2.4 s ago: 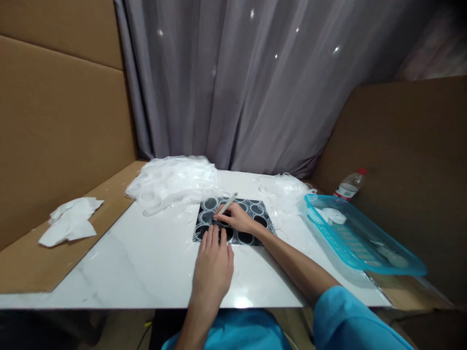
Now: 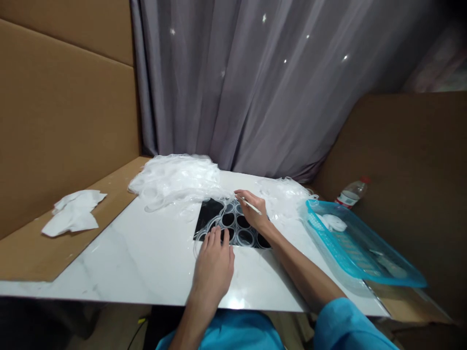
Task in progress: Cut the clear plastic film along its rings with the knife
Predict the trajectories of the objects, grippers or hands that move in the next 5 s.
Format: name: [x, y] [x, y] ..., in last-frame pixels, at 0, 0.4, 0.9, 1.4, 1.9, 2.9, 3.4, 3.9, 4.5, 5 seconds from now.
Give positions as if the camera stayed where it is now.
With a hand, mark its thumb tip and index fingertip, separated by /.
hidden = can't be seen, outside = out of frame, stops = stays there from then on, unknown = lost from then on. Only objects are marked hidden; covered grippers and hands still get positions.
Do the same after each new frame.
slim silver craft knife: [250, 205] [267, 196] [273, 205] [261, 211] [255, 212] [297, 200] [284, 202] [293, 202] [285, 205] [277, 208]
left hand: [229, 246]/[229, 229] [229, 247]/[229, 230] [230, 247]/[230, 230] [231, 247]/[231, 231] [233, 248]/[232, 231] [234, 251]/[233, 233] [277, 265]/[280, 249] [288, 278]/[288, 257] [287, 278]/[287, 257] unknown
right hand: [239, 197]/[235, 198] [250, 186]/[249, 190] [255, 204]/[255, 207] [246, 212]/[247, 216] [241, 216]/[244, 219] [283, 194]/[282, 198] [271, 205]/[273, 207] [281, 201]/[281, 203] [275, 213]/[275, 214] [273, 215]/[275, 217]

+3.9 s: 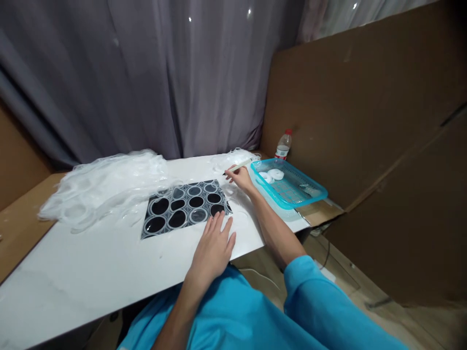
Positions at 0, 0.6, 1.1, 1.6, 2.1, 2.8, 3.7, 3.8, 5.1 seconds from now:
slim silver craft knife: [236, 168] [232, 174] [225, 179] [226, 178] [227, 177] [227, 176] [225, 177] stops
right hand: [225, 171]/[227, 174] [225, 184]/[225, 184] [223, 186]/[225, 187] stops

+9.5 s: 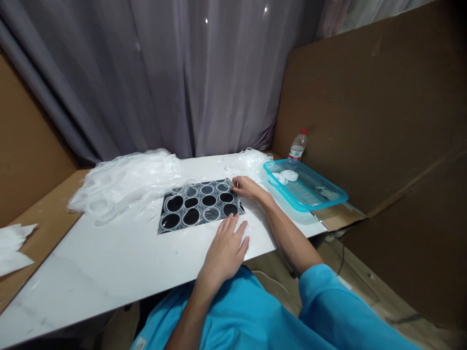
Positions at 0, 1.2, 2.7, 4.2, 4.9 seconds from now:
slim silver craft knife: [230, 184] [229, 187] [220, 194] [237, 179] [255, 169]
right hand: [232, 188]/[234, 189] [232, 189]/[234, 189] [231, 191]/[227, 192] [232, 184]/[234, 186] [251, 166]/[251, 166]

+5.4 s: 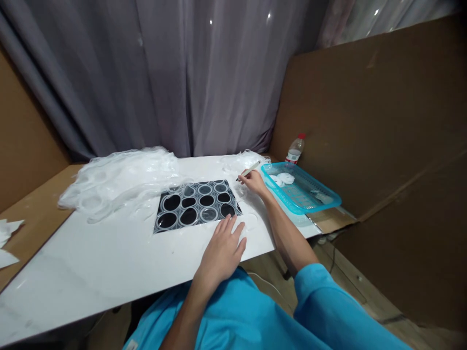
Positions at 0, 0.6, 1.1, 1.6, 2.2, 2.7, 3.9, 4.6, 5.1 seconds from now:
slim silver craft knife: [248, 172] [258, 169] [242, 176] [243, 176] [242, 178] [242, 177] [227, 187] [241, 175] [246, 174]
left hand: [245, 238]/[246, 223] [246, 237]/[246, 223] [246, 237]/[246, 223] [246, 238]/[246, 223] [245, 238]/[246, 223] [245, 238]/[246, 223] [244, 238]/[245, 223] [241, 234]/[244, 224] [229, 184]/[229, 191]
right hand: [241, 175]/[241, 179] [249, 173]/[247, 175] [234, 185]/[236, 187] [235, 185]/[236, 187] [236, 183]/[236, 185] [234, 185]/[235, 187] [231, 190]/[228, 185] [234, 183]/[237, 186] [235, 180]/[239, 183]

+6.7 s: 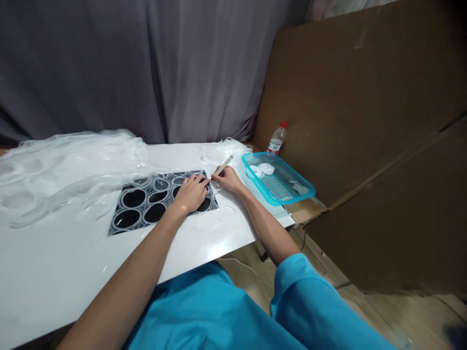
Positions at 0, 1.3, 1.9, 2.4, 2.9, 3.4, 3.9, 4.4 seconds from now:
slim silver craft knife: [222, 167] [206, 177] [222, 169] stops

